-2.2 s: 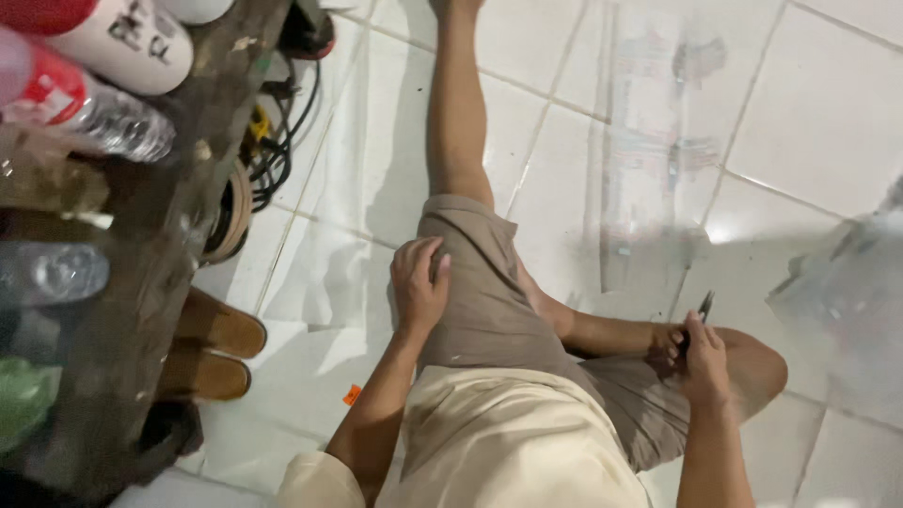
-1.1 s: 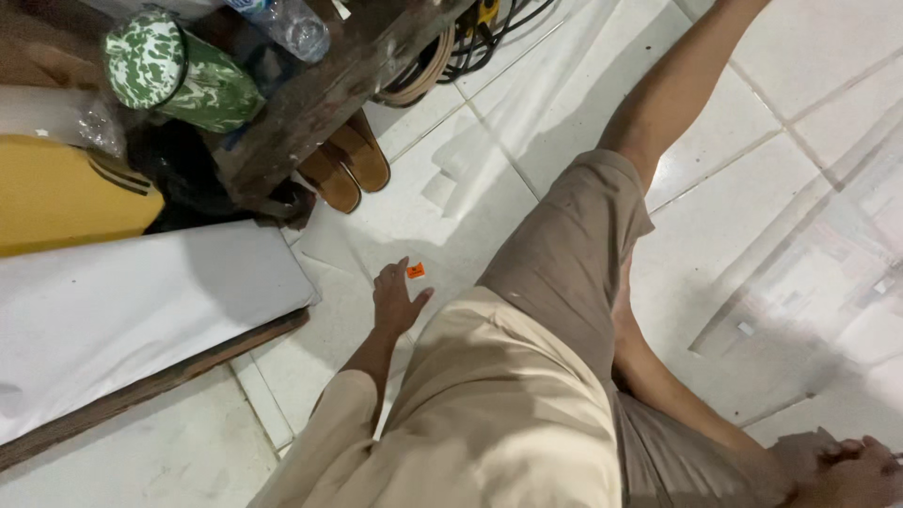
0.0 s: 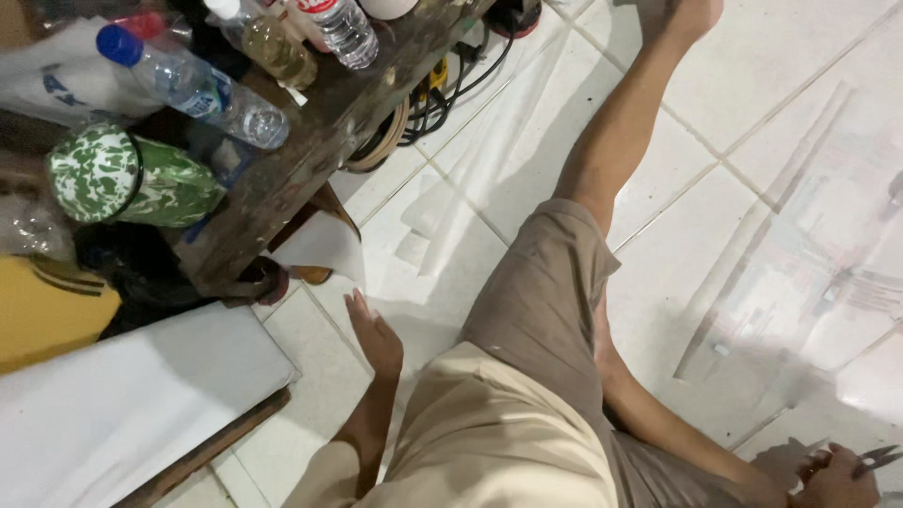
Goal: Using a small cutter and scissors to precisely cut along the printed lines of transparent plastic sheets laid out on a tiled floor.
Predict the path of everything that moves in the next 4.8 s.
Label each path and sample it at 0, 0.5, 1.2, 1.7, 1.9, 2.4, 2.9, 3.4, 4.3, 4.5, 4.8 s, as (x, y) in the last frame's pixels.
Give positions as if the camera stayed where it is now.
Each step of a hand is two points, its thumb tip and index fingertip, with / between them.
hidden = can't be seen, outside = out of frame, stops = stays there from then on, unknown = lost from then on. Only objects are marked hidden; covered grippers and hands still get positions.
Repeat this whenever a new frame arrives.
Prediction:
blue-handled thread snips: (866, 463) (871, 458) (843, 451) (841, 422) (852, 413) (858, 412) (859, 413) (849, 419) (773, 425) (785, 422) (808, 427)
long printed transparent sheet: (804, 268) (804, 268) (804, 268) (804, 254) (798, 252) (765, 244) (760, 247) (760, 251) (762, 248) (762, 248) (759, 257)
blank frosted plastic offcut: (322, 250) (483, 122) (503, 145) stops
left hand: (378, 313)/(361, 290) (513, 187)/(531, 153) (572, 150)/(556, 111) (738, 321)/(754, 292) (720, 320)/(736, 290) (723, 296)/(712, 279) (722, 299)/(711, 289) (717, 297)/(710, 289) (716, 318)/(709, 308) (726, 294)/(715, 286) (720, 278)/(715, 277)
right hand: (847, 452)/(831, 445) (847, 454)/(826, 450) (839, 436)/(814, 441) (807, 405)/(820, 418) (812, 390)/(829, 410) (816, 389)/(833, 408) (813, 392)/(834, 409) (812, 401)/(825, 416) (738, 397)/(752, 414) (755, 406)/(771, 417) (783, 421)/(795, 425)

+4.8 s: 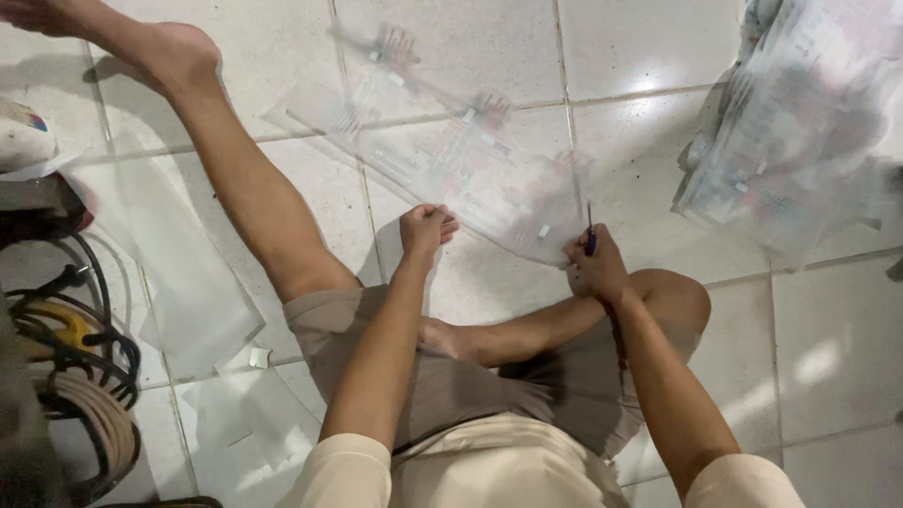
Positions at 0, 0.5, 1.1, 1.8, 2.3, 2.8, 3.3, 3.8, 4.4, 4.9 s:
blue-handled thread snips: (590, 236) (626, 217) (629, 214) (620, 237) (527, 277) (527, 269) (523, 257) (520, 248) (529, 234) (521, 234)
long printed transparent sheet: (454, 152) (459, 164) (460, 166) (448, 171) (446, 169) (445, 166) (448, 168) (451, 168) stops
left hand: (445, 209)/(443, 208) (468, 224)/(466, 226) (450, 224)/(446, 225) (514, 235)/(512, 238) (515, 235)/(514, 239) (515, 236)/(515, 240) (515, 236)/(514, 243) (515, 238)/(515, 245) (514, 239)/(514, 246) (505, 216)/(492, 200)
right hand: (577, 248)/(584, 242) (600, 229)/(611, 223) (603, 227)/(617, 222) (599, 235)/(611, 241) (536, 266)/(514, 276) (536, 257)/(517, 270) (527, 249)/(515, 266) (527, 248)/(511, 257) (535, 231)/(520, 247) (529, 234)/(512, 250)

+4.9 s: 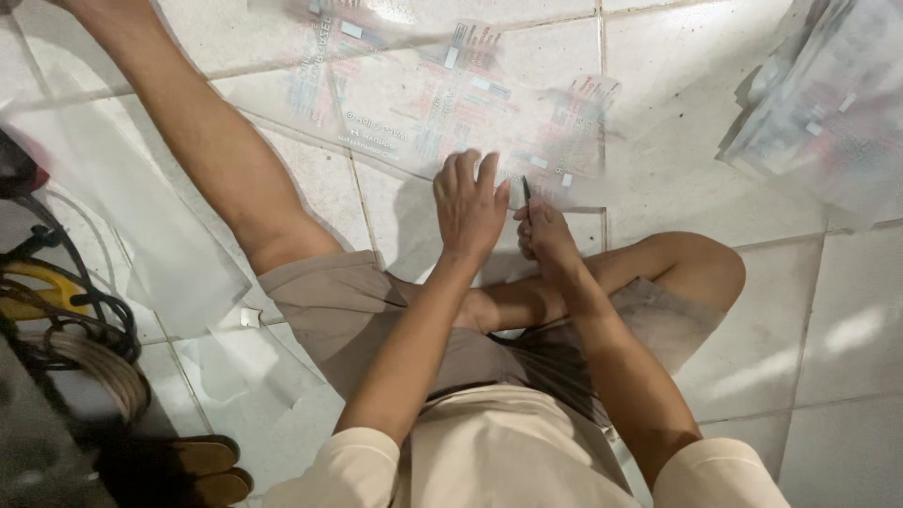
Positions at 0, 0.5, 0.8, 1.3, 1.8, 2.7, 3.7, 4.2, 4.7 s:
blue-handled thread snips: (528, 199) (527, 199) (528, 196) (522, 186) (504, 177) (484, 175) (477, 174) stops
long printed transparent sheet: (449, 106) (442, 108) (439, 108) (442, 107) (445, 94) (443, 91) (475, 93) (482, 90) (482, 92)
left hand: (506, 183)/(491, 162) (512, 196)/(485, 139) (512, 196)/(484, 138) (513, 196)/(480, 137) (507, 203)/(455, 131) (476, 197)/(428, 126) (461, 211)/(446, 124) (459, 213)/(450, 123) (453, 217)/(455, 128)
right hand: (536, 200)/(515, 218) (537, 198)/(522, 219) (535, 190)/(526, 217) (527, 180)/(531, 209) (517, 173)/(515, 199) (492, 169)/(491, 197) (483, 167)/(484, 193) (483, 170)/(484, 197) (480, 167)/(490, 189)

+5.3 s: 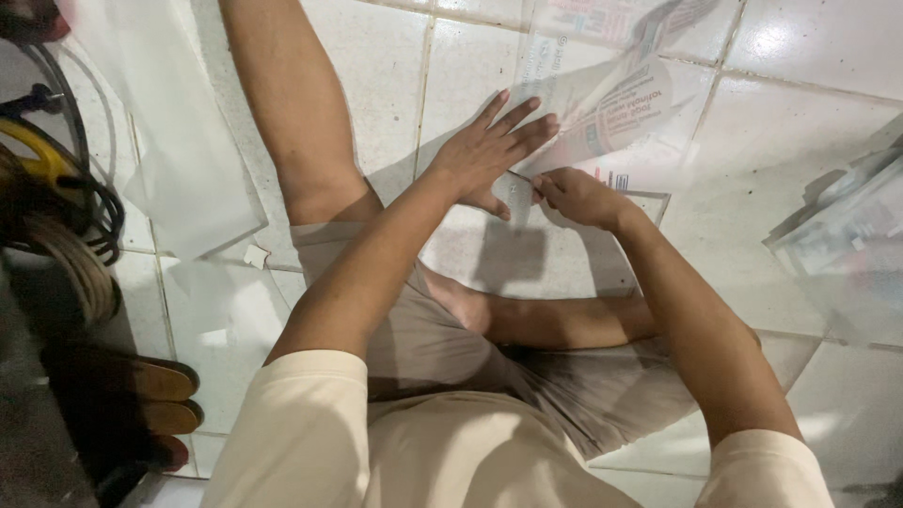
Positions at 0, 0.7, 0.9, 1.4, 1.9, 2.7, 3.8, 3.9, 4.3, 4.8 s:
blue-handled thread snips: (529, 179) (630, 248) (700, 225) (698, 173) (748, 129) (576, 228) (575, 186) (579, 180) (590, 162) (600, 144)
long printed transparent sheet: (607, 99) (605, 108) (617, 124) (665, 86) (656, 91) (655, 95) (644, 93) (644, 93) (644, 93) (637, 83)
left hand: (506, 221)/(556, 129) (502, 231)/(535, 139) (513, 217)/(509, 169) (503, 185)/(481, 130) (551, 139)/(567, 85) (568, 149)/(584, 110) (578, 153)/(588, 105) stops
right hand: (537, 179)/(540, 206) (617, 249)/(621, 257) (651, 228)/(694, 225) (691, 193)/(709, 180) (723, 154)/(757, 132) (587, 225)/(561, 221) (585, 191)/(556, 203) (587, 186)/(557, 199) (598, 167)/(567, 186) (611, 147)/(592, 178)

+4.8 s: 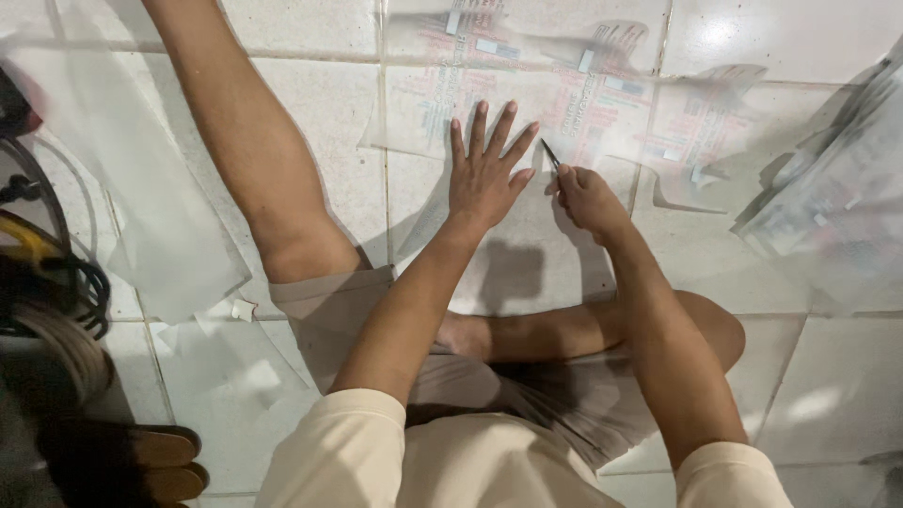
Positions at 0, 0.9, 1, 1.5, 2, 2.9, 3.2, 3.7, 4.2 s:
blue-handled thread snips: (553, 159) (526, 146) (522, 145) (512, 135) (502, 120) (491, 113) (481, 116) (460, 133) (554, 118)
long printed transparent sheet: (576, 102) (574, 119) (569, 112) (569, 112) (563, 96) (568, 133) (565, 134) (563, 149) (568, 124)
left hand: (533, 168)/(535, 124) (519, 182)/(512, 110) (523, 193)/(505, 130) (528, 205)/(504, 155) (524, 208)/(504, 155) (484, 152)/(461, 74) (484, 155)/(464, 75) (489, 162)/(456, 65) (479, 176)/(455, 128)
right hand: (564, 162)/(551, 192) (537, 142)/(539, 174) (536, 143)/(537, 176) (524, 132)/(533, 166) (515, 113)/(528, 138) (498, 104)/(520, 126) (485, 107)/(513, 125) (463, 126)/(484, 142) (560, 128)/(557, 148)

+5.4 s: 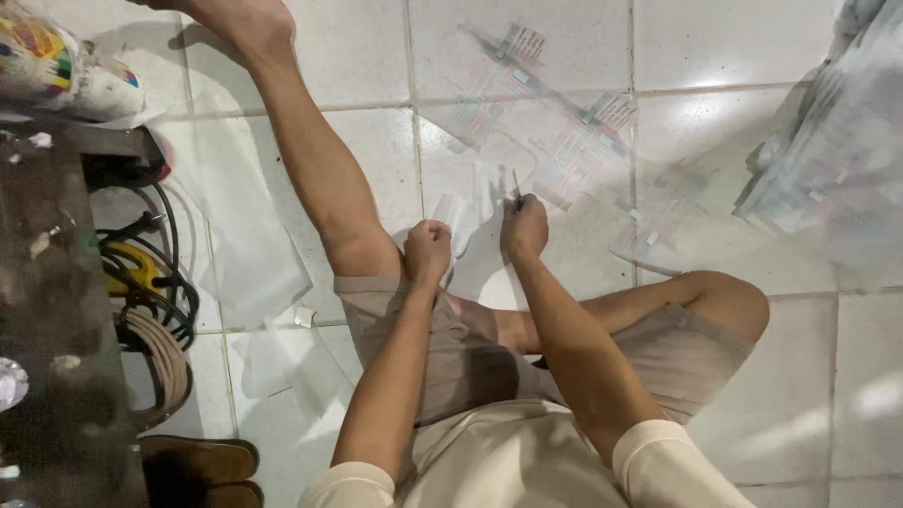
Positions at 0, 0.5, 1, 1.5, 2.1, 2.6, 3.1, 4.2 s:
blue-handled thread snips: (516, 195) (516, 215) (563, 235) (799, 342) (798, 459) outside (661, 281) (618, 250)
small transparent plastic label: (454, 223) (477, 212) (517, 226) (753, 301) (797, 406) stops
left hand: (445, 230)/(445, 229) (461, 221)/(464, 216) (511, 236)/(510, 237) (567, 265)/(561, 250) (512, 254)/(504, 240) unknown
right hand: (505, 205)/(514, 209) (496, 217)/(500, 222) (540, 237)/(546, 243) (771, 323)/(771, 334) (786, 442)/(773, 449) outside (661, 277)/(654, 290) (610, 240)/(605, 240)

